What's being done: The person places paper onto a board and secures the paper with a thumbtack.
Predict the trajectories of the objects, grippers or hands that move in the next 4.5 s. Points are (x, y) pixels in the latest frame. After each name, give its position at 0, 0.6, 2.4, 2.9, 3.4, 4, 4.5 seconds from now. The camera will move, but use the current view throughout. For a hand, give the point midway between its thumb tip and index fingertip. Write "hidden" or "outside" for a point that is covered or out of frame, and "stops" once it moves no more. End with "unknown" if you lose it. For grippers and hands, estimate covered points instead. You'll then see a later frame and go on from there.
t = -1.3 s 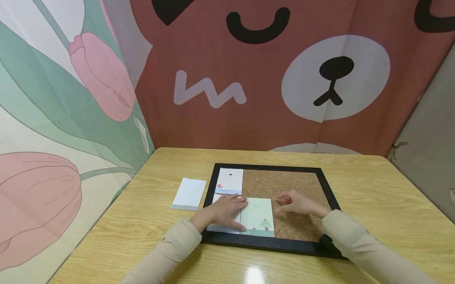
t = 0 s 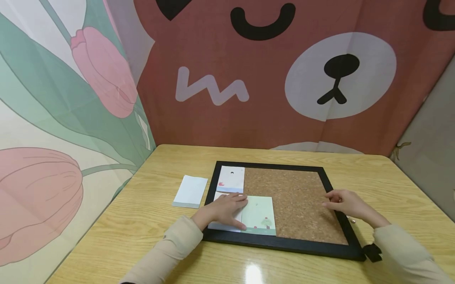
metal thumbtack: (353, 221) (353, 221) hidden (352, 220) (343, 214) (332, 207) (324, 204)
right hand: (325, 202) (337, 202) unknown

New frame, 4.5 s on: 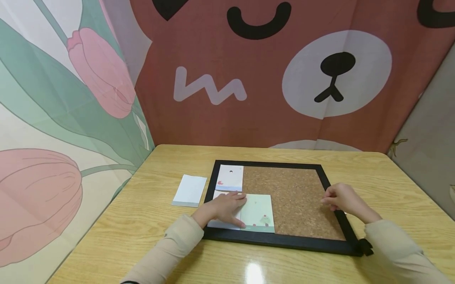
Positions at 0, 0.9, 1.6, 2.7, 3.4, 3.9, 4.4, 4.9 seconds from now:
metal thumbtack: (322, 201) (303, 197) (288, 197) (269, 201) (260, 200) (256, 200) stops
right hand: (326, 204) (305, 198) (290, 197) (272, 201) (262, 202) (258, 202) stops

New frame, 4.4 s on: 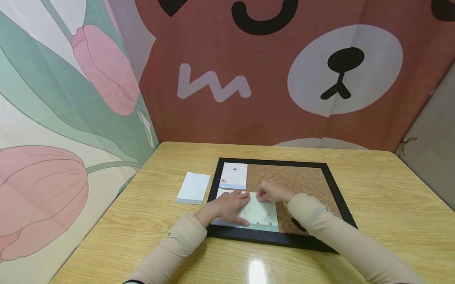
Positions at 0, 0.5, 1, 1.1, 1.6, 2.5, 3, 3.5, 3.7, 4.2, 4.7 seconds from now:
right hand: (261, 200) (261, 200) (261, 200) (261, 200) (260, 200) (261, 199) (261, 201) (266, 206) (268, 208) stops

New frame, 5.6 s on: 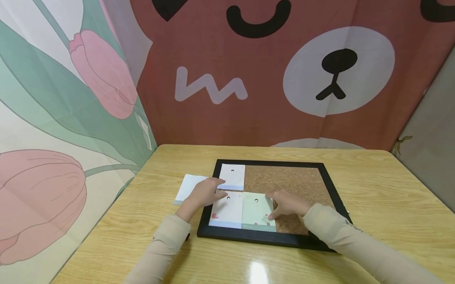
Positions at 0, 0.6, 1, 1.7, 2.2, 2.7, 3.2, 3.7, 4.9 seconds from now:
pale blue note paper: (191, 187) (191, 187) (191, 187) (196, 189) (196, 189) (195, 189) (196, 188) (197, 185) (206, 174)
left hand: (228, 189) (209, 181) (200, 182) (196, 191) (196, 192) (189, 183) (187, 182) (186, 179) (195, 174)

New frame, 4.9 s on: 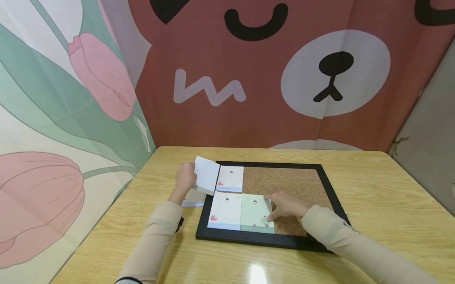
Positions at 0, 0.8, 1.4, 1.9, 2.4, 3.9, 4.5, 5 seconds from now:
pale blue note paper: (204, 175) (224, 175) (234, 176) (242, 179) (247, 179) (253, 180) stops
left hand: (193, 175) (213, 168) (225, 168) (232, 172) (236, 173) (245, 185) (249, 181) unknown

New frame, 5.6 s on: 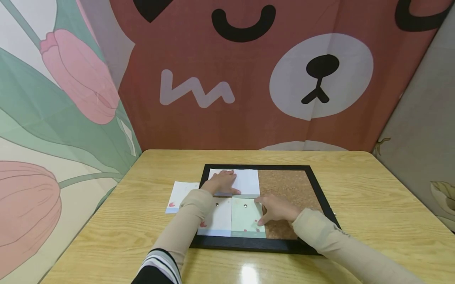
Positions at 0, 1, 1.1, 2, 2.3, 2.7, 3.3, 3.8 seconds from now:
right hand: (257, 214) (263, 205) (266, 204) (293, 198) (306, 195) (325, 196) (335, 205) (334, 208)

